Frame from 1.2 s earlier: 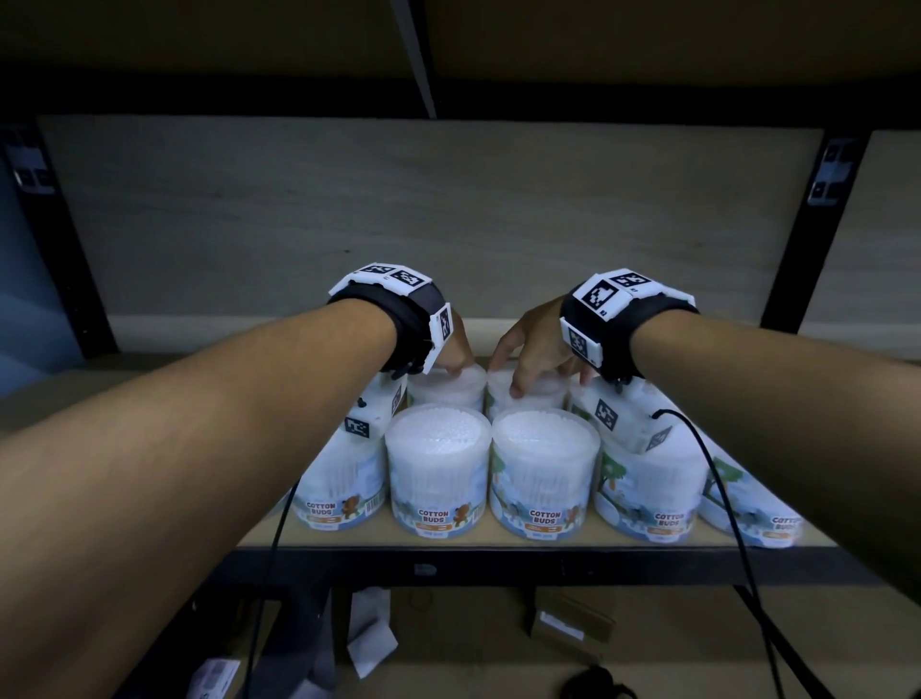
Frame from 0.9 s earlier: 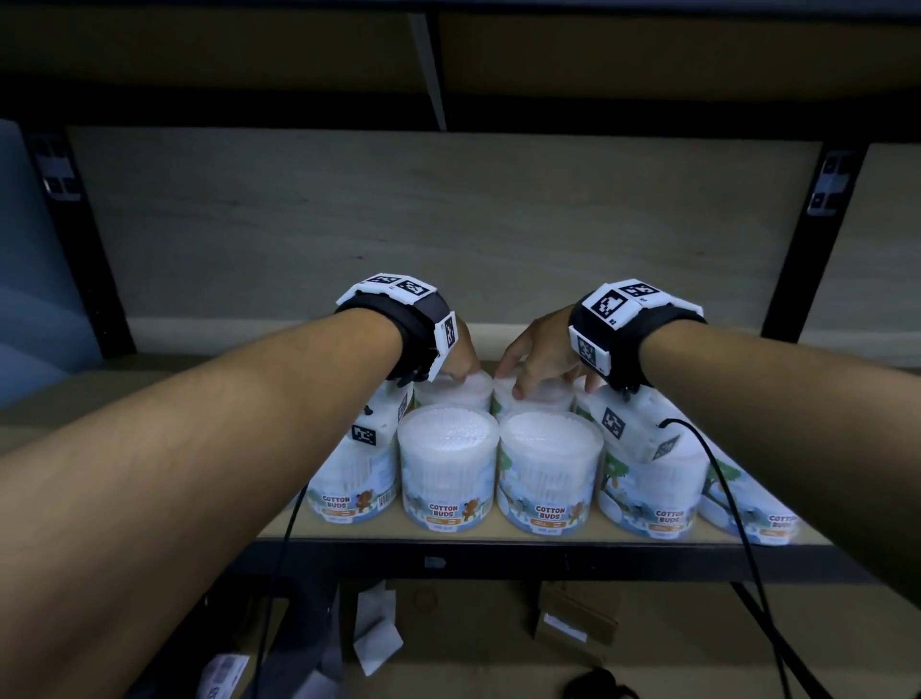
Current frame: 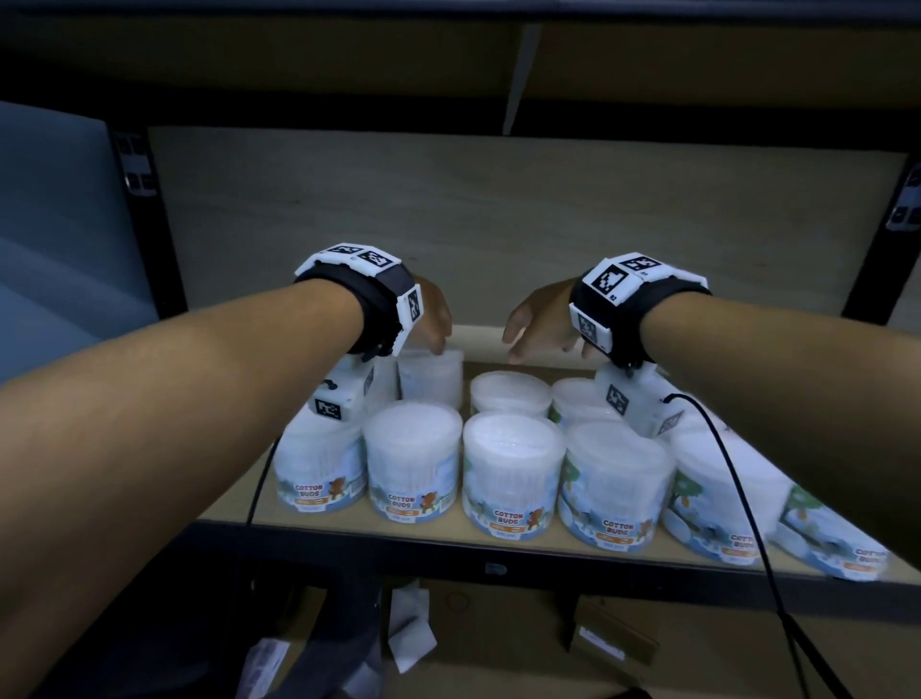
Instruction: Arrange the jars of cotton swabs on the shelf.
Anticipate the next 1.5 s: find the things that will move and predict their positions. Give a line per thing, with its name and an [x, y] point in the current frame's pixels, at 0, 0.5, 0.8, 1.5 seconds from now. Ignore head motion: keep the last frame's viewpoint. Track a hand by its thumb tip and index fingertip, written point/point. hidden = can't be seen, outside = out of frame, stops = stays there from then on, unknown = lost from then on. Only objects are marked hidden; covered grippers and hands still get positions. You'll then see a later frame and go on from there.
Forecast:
left hand: [442, 345]/[446, 326] [374, 355]/[383, 325] [376, 361]/[383, 328] [384, 355]/[390, 326]
right hand: [511, 350]/[510, 332] [432, 345]/[432, 312] [413, 352]/[415, 319] [412, 362]/[412, 346]

